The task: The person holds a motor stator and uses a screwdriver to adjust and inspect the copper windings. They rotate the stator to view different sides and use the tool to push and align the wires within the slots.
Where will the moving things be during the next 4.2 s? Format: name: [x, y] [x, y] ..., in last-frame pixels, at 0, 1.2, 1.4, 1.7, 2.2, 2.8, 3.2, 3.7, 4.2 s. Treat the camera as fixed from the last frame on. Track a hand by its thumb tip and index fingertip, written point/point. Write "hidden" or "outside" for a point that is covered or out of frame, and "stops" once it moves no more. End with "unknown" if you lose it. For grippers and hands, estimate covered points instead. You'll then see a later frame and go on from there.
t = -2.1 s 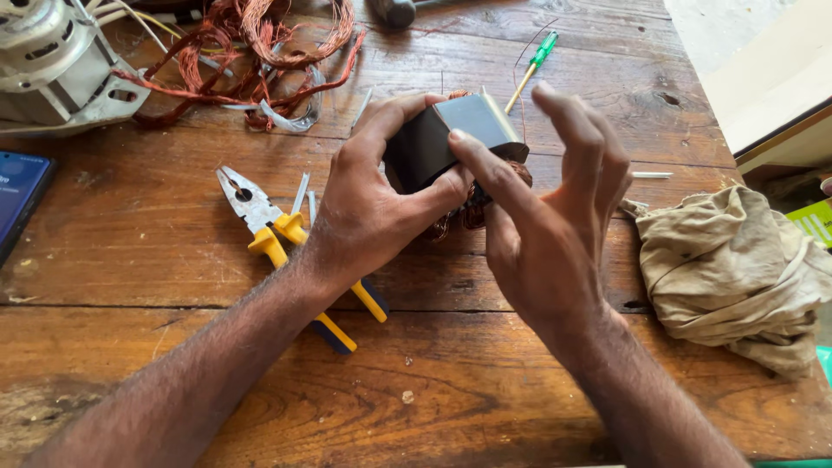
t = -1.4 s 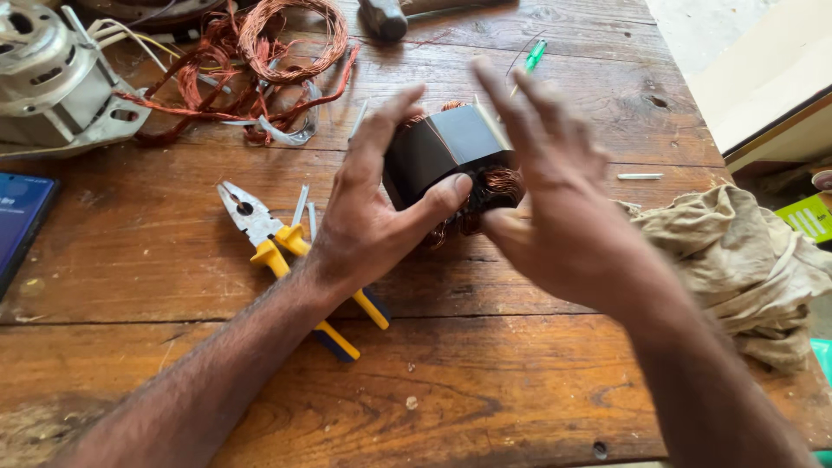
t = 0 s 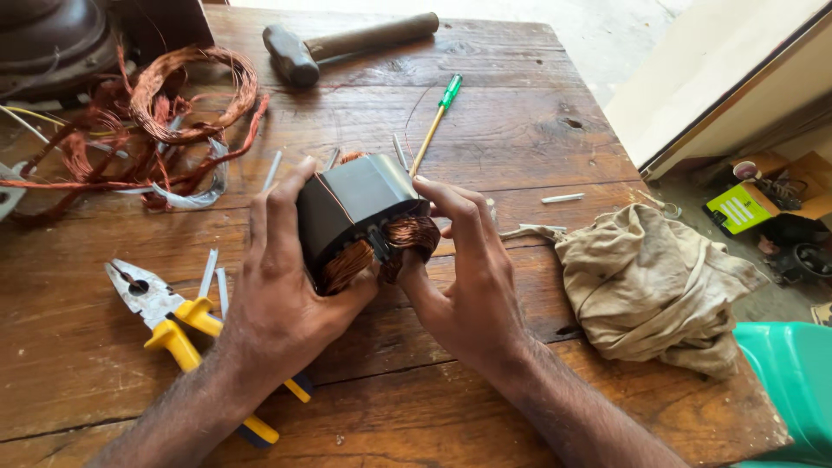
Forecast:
black motor stator with copper windings: [367, 224] [373, 222] [367, 221] [361, 218] [358, 225] [356, 223] [368, 212] [348, 214] [343, 217]
left hand: [372, 276]/[308, 157] [375, 270]/[311, 151] [371, 277]/[314, 150] [365, 285]/[319, 157] [368, 268]/[308, 237] [350, 267]/[311, 249] [358, 262]/[324, 240] [332, 240]/[297, 227] [332, 232]/[282, 212]
right hand: [407, 255]/[426, 180] [406, 253]/[433, 186] [398, 258]/[426, 198] [392, 265]/[416, 199] [391, 261]/[420, 204] [396, 259]/[423, 202] [395, 255]/[429, 200] [382, 256]/[414, 197] [385, 254]/[409, 186]

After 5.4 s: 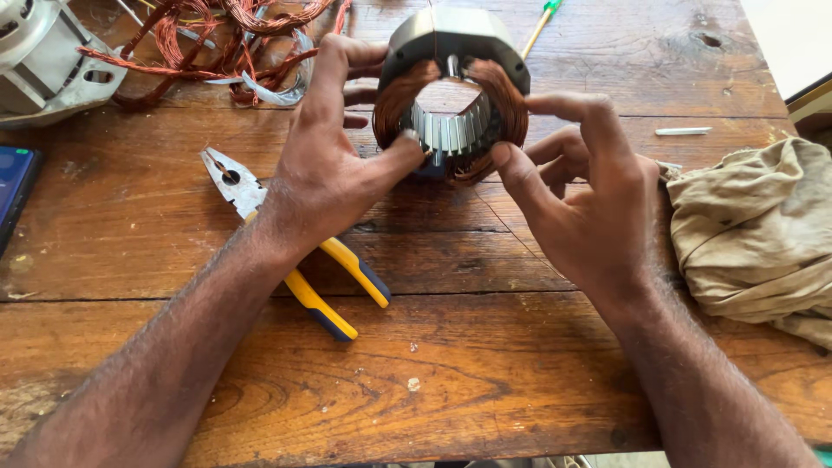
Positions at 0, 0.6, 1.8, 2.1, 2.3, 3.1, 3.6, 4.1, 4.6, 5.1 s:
black motor stator with copper windings: [451, 94] [448, 113] [453, 108] [451, 104] [446, 103] [447, 103] [444, 106] [460, 113] [461, 107] [454, 106]
beige cloth rag: [757, 237] [757, 237] [757, 237] outside [814, 253] [700, 256] [722, 249] [748, 254] [724, 243] [722, 243]
left hand: [419, 139]/[386, 71] [422, 163]/[380, 57] [431, 156]/[394, 62] [429, 155]/[391, 47] [434, 143]/[364, 23] [399, 87]/[393, 53] outside/[438, 12] outside/[520, 11] outside/[507, 28] outside/[486, 24]
right hand: [506, 148]/[535, 107] [476, 183]/[517, 149] [781, 61]/[804, 37] [637, 173]/[639, 155] [676, 98]/[674, 105] [466, 189]/[481, 190] [446, 135]/[458, 149] [463, 126]/[474, 139] [454, 154]/[464, 148] [452, 160]/[469, 156]

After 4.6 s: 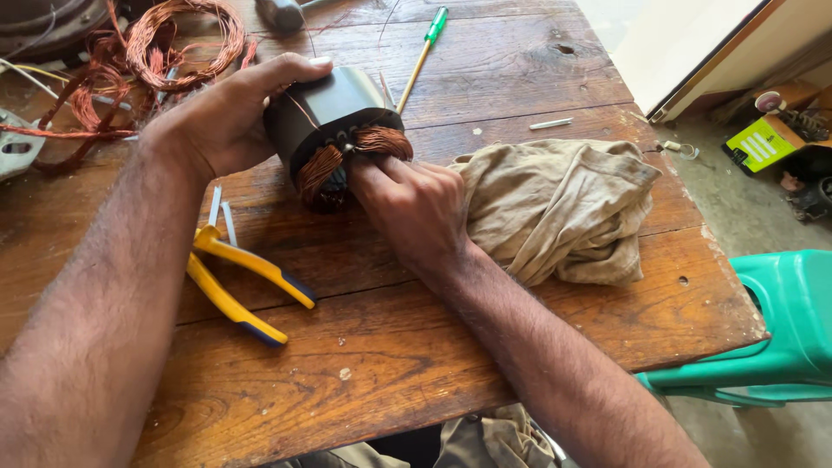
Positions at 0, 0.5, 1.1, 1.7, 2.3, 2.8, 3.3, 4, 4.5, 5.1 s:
beige cloth rag: [553, 208] [553, 209] [544, 207] [538, 212] [536, 214] [537, 214] [538, 213] [538, 213] [539, 215] [546, 215]
left hand: [346, 45]/[364, 70] [312, 38]/[350, 68] [267, 72]/[302, 87] [274, 75]/[308, 95] [279, 79]/[309, 103] [274, 65]/[302, 100] [279, 67]/[292, 90] [274, 73]/[290, 81] [260, 58]/[265, 84] [267, 57]/[274, 76]
right hand: [348, 173]/[354, 168] [350, 179]/[364, 174] [377, 201]/[391, 192] [358, 209]/[368, 207] [357, 208]/[367, 195] [360, 208]/[363, 182] [361, 216]/[358, 192] [362, 209]/[358, 189] [360, 209]/[355, 184] [368, 228]/[372, 212]

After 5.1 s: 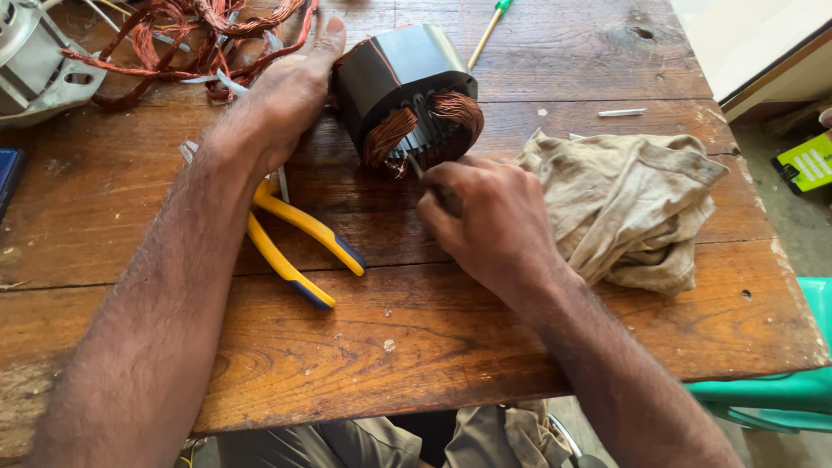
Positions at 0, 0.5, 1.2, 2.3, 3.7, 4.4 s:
beige cloth rag: [621, 208] [618, 207] [618, 206] [617, 206] [680, 152] [680, 152]
left hand: [349, 5]/[343, 30] outside/[361, 17] [365, 8]/[358, 25] [351, 2]/[343, 40] [420, 160]/[345, 19] [405, 160]/[355, 19]
right hand: [426, 202]/[430, 185] [424, 179]/[421, 160] [425, 203]/[436, 197] [426, 186]/[423, 165] [561, 78]/[559, 58] [450, 178]/[473, 172]

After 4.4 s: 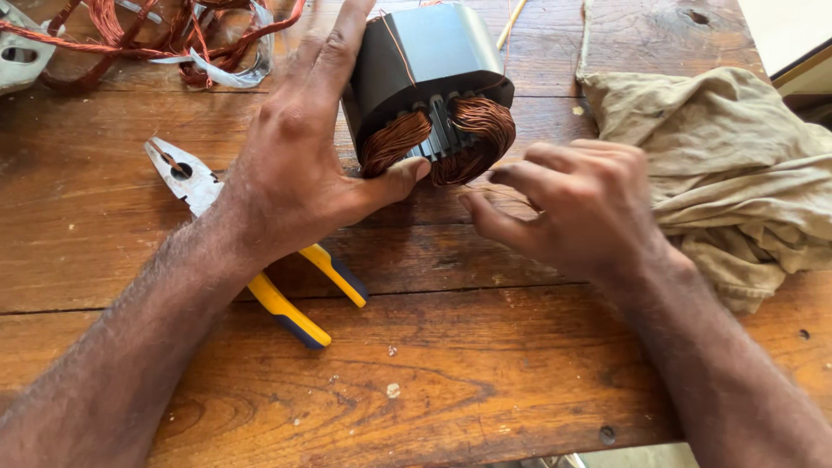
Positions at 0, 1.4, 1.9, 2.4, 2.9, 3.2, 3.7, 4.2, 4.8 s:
left hand: [418, 171]/outside [434, 170]/outside [440, 156]/[376, 9] [435, 153]/[390, 13] [426, 79]/[393, 21] [422, 82]/[382, 17] [427, 107]/[390, 19] [435, 167]/outside [413, 146]/outside
right hand: [470, 192]/[496, 184] [568, 109]/[573, 83] [559, 121]/[564, 88] [554, 127]/[559, 90] [551, 126]/[557, 89] [555, 127]/[561, 91] [557, 127]/[564, 88] [562, 121]/[566, 88] [584, 71]/[564, 64]

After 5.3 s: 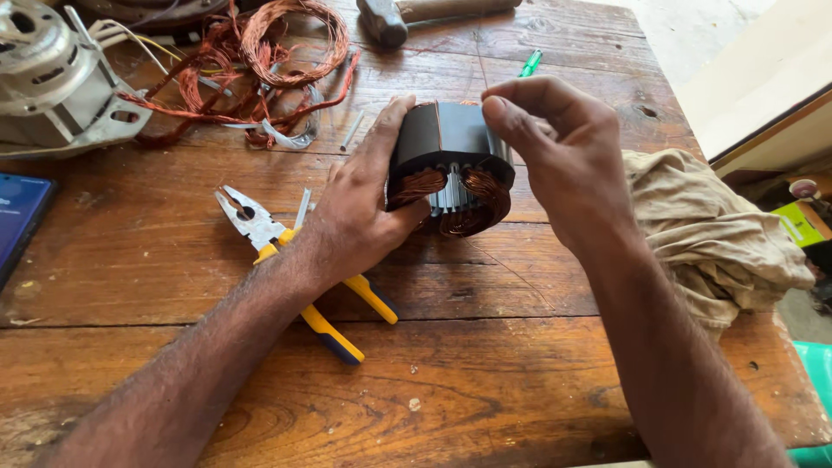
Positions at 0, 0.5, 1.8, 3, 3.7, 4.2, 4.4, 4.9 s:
beige cloth rag: [705, 237] [705, 237] [705, 237] [705, 237] [705, 237] [705, 237] [684, 225] [690, 228]
right hand: [493, 117]/[490, 104] [487, 98]/[484, 95] [482, 91]/[488, 79] [491, 160]/[483, 103] [473, 163]/[477, 113] [568, 112]/[570, 71] [607, 155]/[646, 138] [636, 171]/[660, 156]

